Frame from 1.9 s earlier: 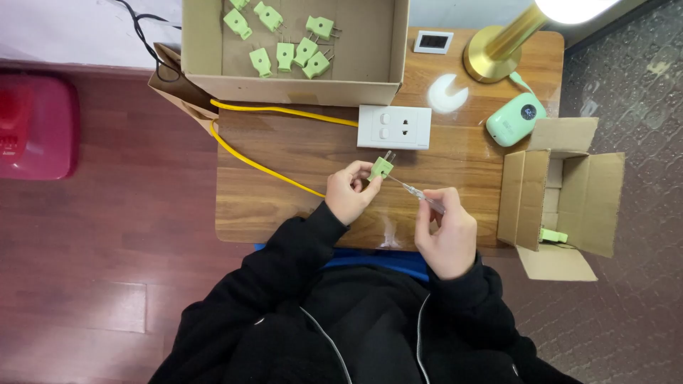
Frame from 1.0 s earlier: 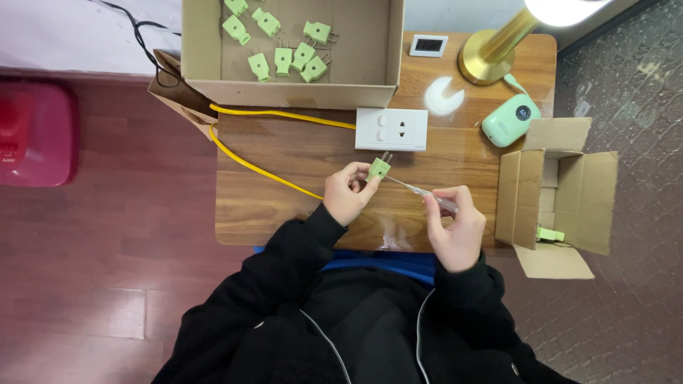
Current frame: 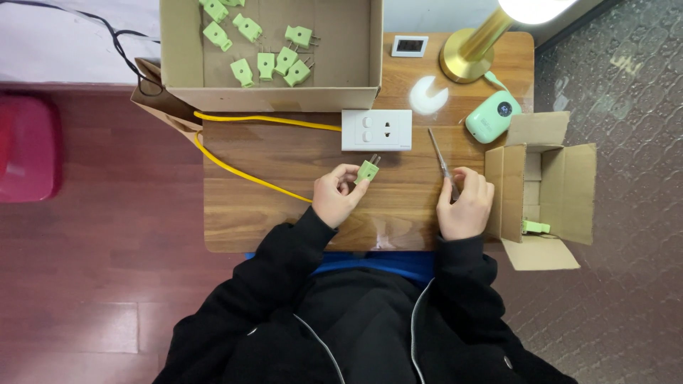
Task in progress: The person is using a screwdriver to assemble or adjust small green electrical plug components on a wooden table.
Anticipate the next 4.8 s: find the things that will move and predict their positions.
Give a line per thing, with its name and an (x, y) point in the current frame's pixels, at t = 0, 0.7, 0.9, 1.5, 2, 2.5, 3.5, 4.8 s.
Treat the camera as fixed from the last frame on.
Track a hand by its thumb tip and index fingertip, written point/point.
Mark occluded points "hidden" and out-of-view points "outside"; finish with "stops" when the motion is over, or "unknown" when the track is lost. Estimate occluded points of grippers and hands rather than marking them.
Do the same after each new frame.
green plug with yellow cable: (367, 171) (373, 169) (375, 162) (393, 130) (391, 125) stops
left hand: (365, 183)/(360, 173) (362, 186)/(363, 164) (362, 182)/(363, 158) (351, 160)/(356, 145) (367, 148)/(359, 131) (372, 151)/(359, 128) (371, 155)/(359, 140) (367, 151)/(358, 122)
right hand: (447, 179)/(456, 174) (367, 183)/(357, 177) (366, 176)/(360, 171) (390, 133)/(394, 122) (385, 130)/(393, 118) (386, 130)/(392, 117) (383, 132)/(391, 118) (482, 233)/(493, 229)

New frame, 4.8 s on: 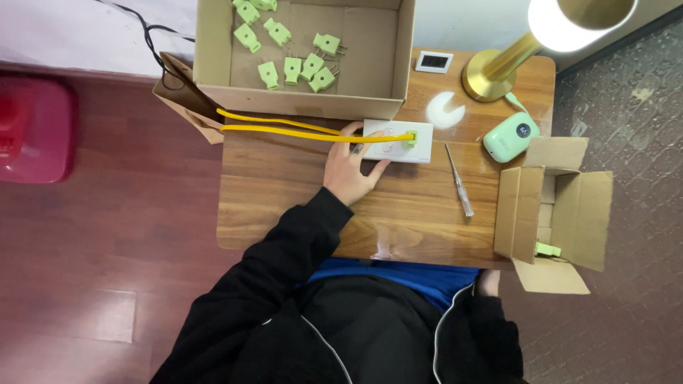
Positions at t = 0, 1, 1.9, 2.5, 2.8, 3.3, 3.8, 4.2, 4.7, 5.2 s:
right hand: (490, 251)/(501, 248) (486, 265)/(493, 257) (405, 148)/(415, 122) (405, 146)/(416, 129) stops

